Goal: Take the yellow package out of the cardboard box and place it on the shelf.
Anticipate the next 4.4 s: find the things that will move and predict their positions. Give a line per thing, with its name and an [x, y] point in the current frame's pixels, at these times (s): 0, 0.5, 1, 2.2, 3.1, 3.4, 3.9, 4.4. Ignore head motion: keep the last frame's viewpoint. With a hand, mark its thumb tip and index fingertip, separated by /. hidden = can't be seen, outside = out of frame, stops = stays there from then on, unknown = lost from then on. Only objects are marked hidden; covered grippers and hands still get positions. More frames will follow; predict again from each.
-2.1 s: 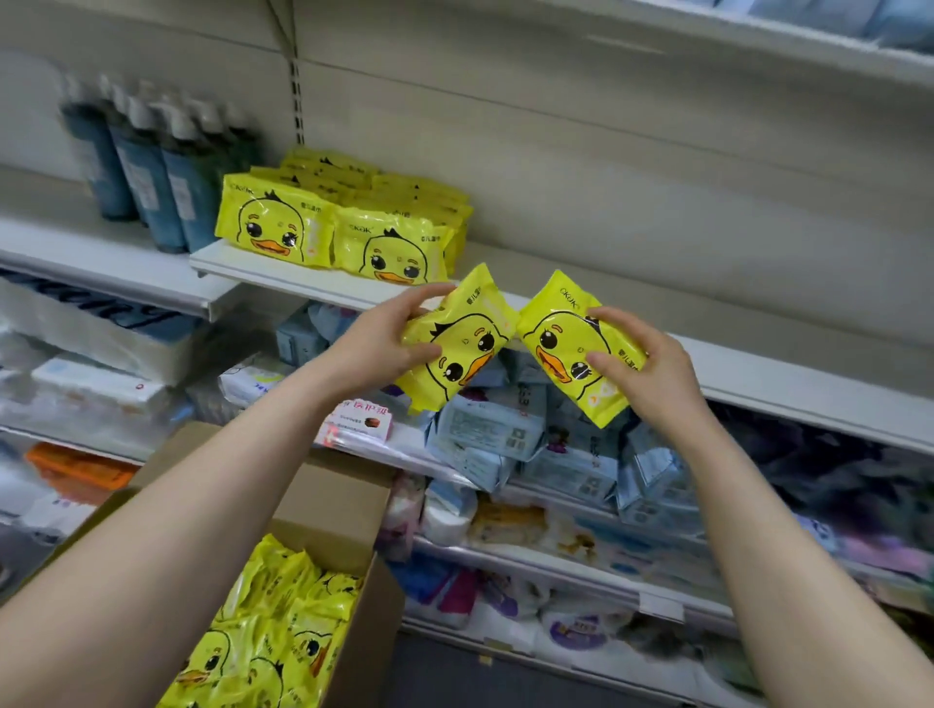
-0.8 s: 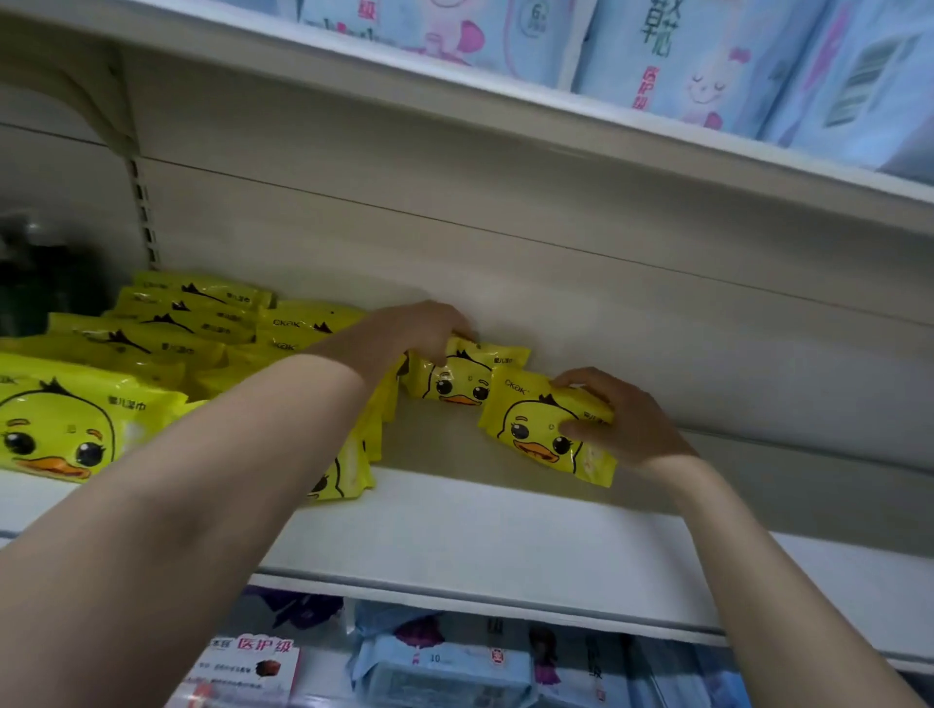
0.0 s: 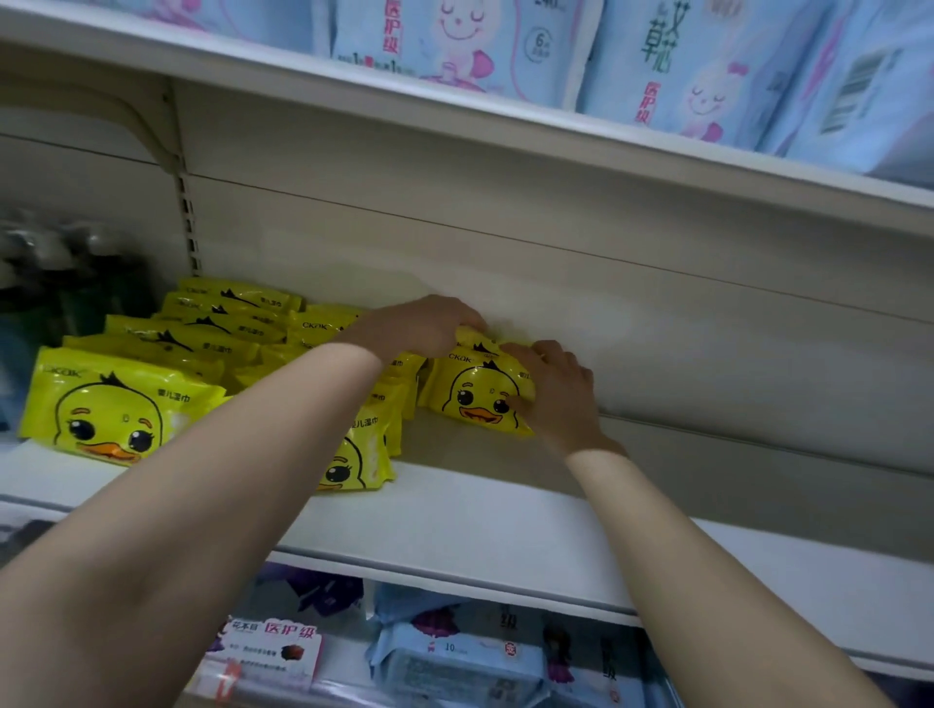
left hand: [445, 336]/[487, 320] [468, 430]/[507, 401] outside/[342, 683] outside outside outside outside outside
right hand: [509, 401]/[506, 346] [542, 476]/[536, 421] [420, 698]/[403, 624] outside outside outside outside outside

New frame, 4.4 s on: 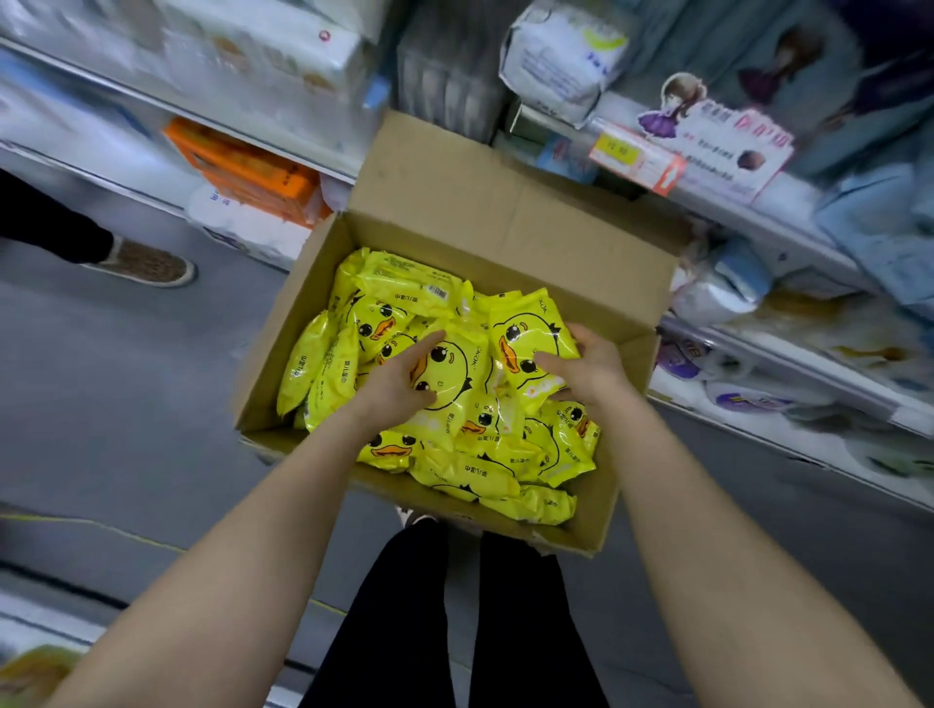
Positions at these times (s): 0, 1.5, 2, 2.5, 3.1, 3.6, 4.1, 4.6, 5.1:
yellow duck wipes pack: [531, 345] outside hidden hidden hidden hidden hidden hidden hidden
yellow duck wipes pack: [445, 377] outside outside outside outside outside outside outside outside
left hand: [432, 395]/[442, 330] outside unknown
right hand: [532, 356]/[557, 326] outside unknown

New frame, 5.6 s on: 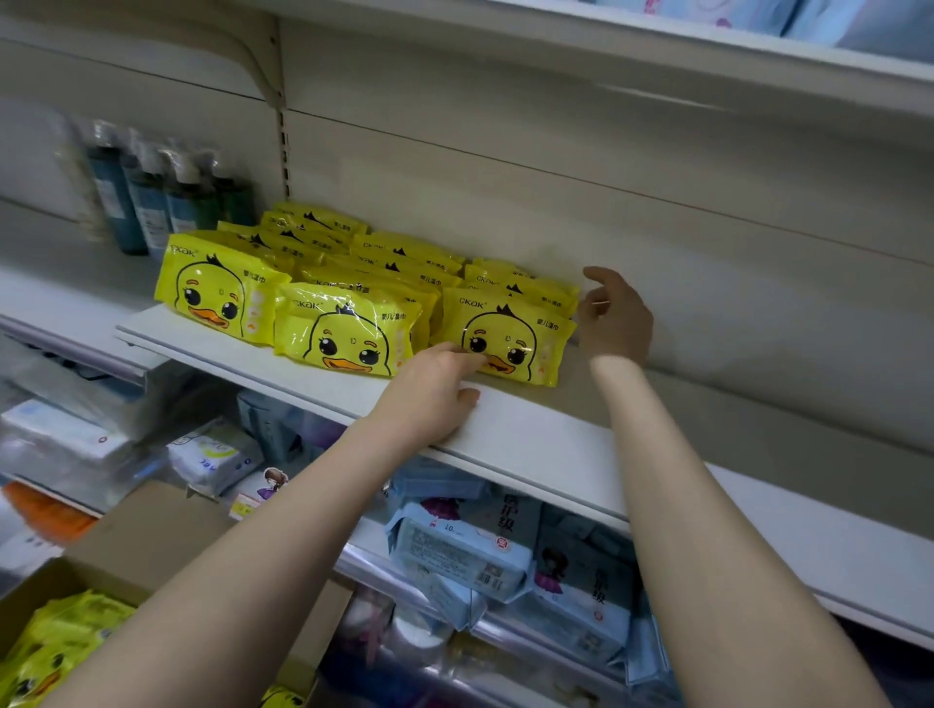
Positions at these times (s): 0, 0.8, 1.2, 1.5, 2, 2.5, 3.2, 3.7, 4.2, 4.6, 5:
yellow duck wipes pack: hidden hidden hidden outside outside outside [149, 707] outside [85, 659] [41, 648] [5, 649]
yellow duck wipes pack: hidden hidden hidden hidden outside outside outside outside [35, 703] [56, 641] [97, 578]
left hand: [476, 386]/[490, 349] [177, 504]/[206, 463] [39, 624]/[80, 579] [17, 686]/[49, 632] outside outside/[56, 704] outside/[77, 707] outside/[98, 697] outside/[44, 634] [54, 664]/[62, 574] [93, 592]/[104, 499]
right hand: [594, 307]/[584, 276] [269, 490]/[256, 454] [133, 646]/[126, 603] [116, 689]/[120, 645] outside/[119, 673] outside/[134, 663] outside/[186, 649] outside/[166, 687] [144, 658]/[153, 620] [166, 617]/[172, 578] [213, 570]/[210, 531]

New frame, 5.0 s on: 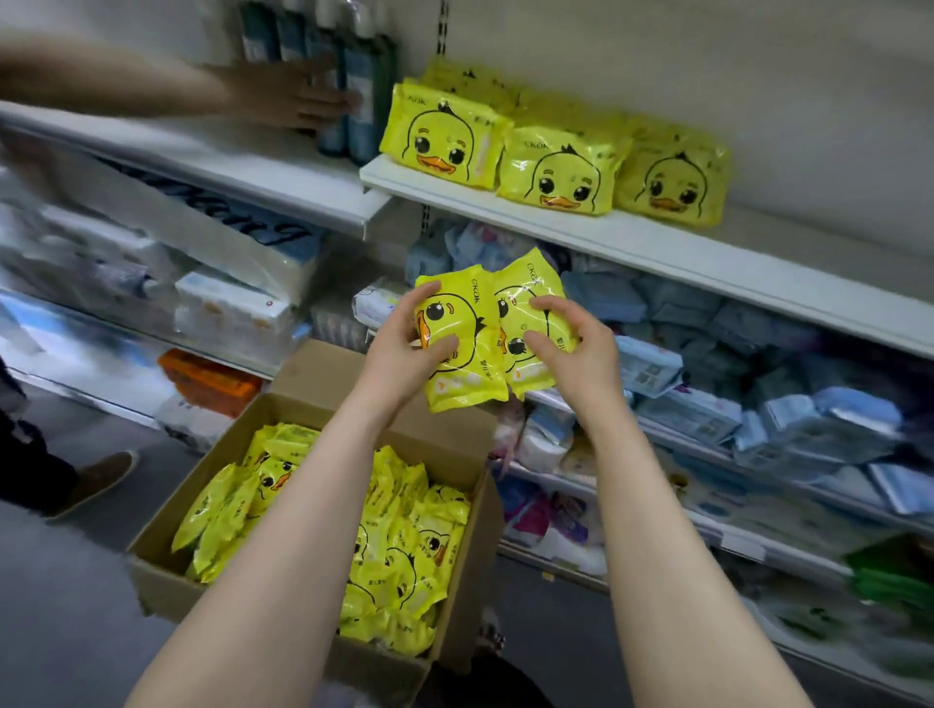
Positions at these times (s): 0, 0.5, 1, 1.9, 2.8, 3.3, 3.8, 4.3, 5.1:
yellow duck wipes pack: [531, 321] [662, 242] [695, 187] [704, 179] [704, 179] [704, 179] [704, 179] [704, 179] hidden
yellow duck wipes pack: [460, 336] [578, 248] [605, 212] [660, 192] [681, 215] [679, 206] [674, 213] stops
left hand: [458, 345]/[442, 289] [575, 240]/[575, 185] [609, 203]/[606, 152] [661, 204]/[647, 154] [657, 234]/[677, 195] [662, 225]/[674, 194] [644, 234]/[655, 203] [523, 271]/[528, 240] [335, 445]/[336, 416]
right hand: [525, 335]/[529, 306] [655, 248]/[662, 216] [698, 194]/[687, 169] [670, 215]/[681, 177] [723, 197]/[731, 183] [733, 174]/[728, 179] [775, 146]/[756, 144] [595, 243]/[581, 238] [381, 465]/[381, 439]

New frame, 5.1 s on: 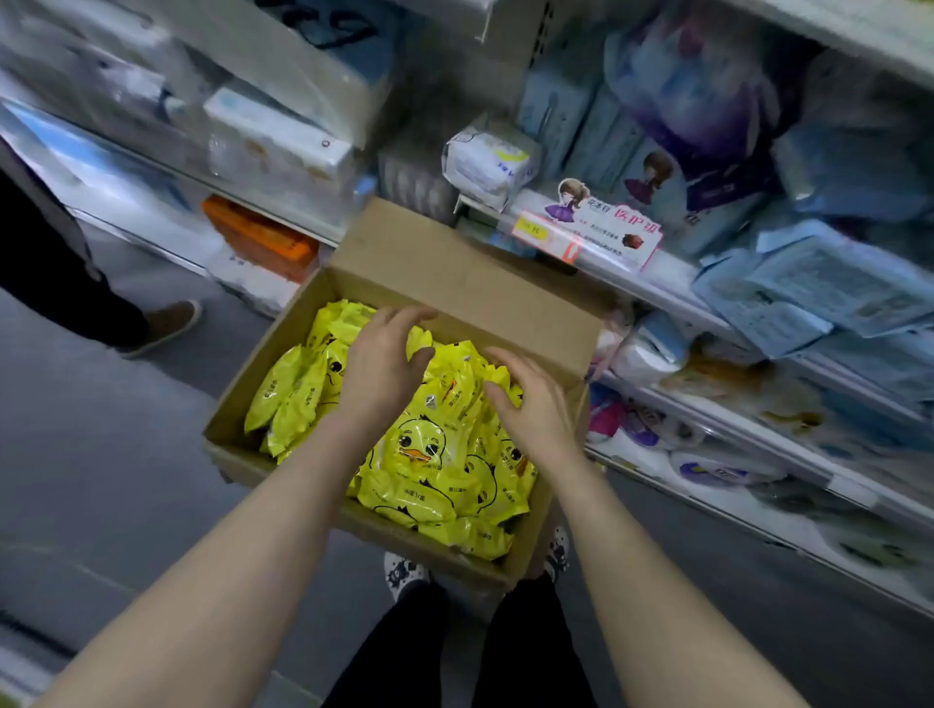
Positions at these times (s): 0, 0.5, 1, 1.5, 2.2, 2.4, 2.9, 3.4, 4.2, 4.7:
yellow duck wipes pack: [409, 499] [409, 499] [420, 494] [420, 430] [439, 428] [442, 413] [580, 380] outside outside outside
yellow duck wipes pack: [423, 442] [423, 442] [424, 436] [492, 412] [498, 405] [516, 404] [673, 387] outside outside outside
left hand: [430, 354]/[430, 317] [399, 475]/[412, 442] [388, 490]/[407, 462] [402, 420]/[402, 402] [437, 447]/[427, 388] [440, 422]/[419, 373] [573, 387]/[548, 308] outside outside outside
right hand: [486, 385]/[486, 350] [442, 478]/[430, 443] [447, 472]/[438, 452] [515, 416]/[517, 395] [495, 422]/[522, 384] [510, 417]/[541, 378] [673, 415]/[724, 360] outside outside outside

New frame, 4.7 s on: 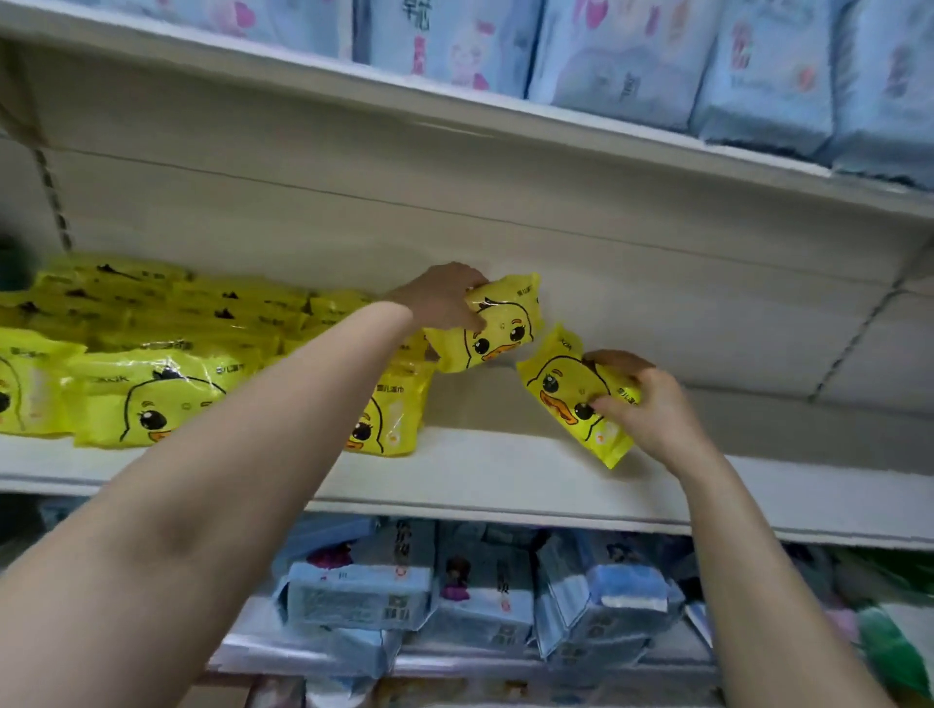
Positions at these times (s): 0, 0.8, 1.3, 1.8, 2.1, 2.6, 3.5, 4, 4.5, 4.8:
yellow duck wipes pack: [579, 396] [495, 365] [482, 361] [490, 362] [490, 362] [490, 362] hidden hidden hidden hidden
left hand: [483, 324]/[488, 284] [450, 305]/[481, 303] [455, 308]/[483, 288] [502, 402]/[525, 368] [448, 551]/[474, 505] outside outside outside outside outside
right hand: [594, 405]/[584, 363] [511, 371]/[501, 330] [507, 362]/[506, 311] [554, 427]/[552, 374] [498, 550]/[490, 482] outside outside outside outside outside

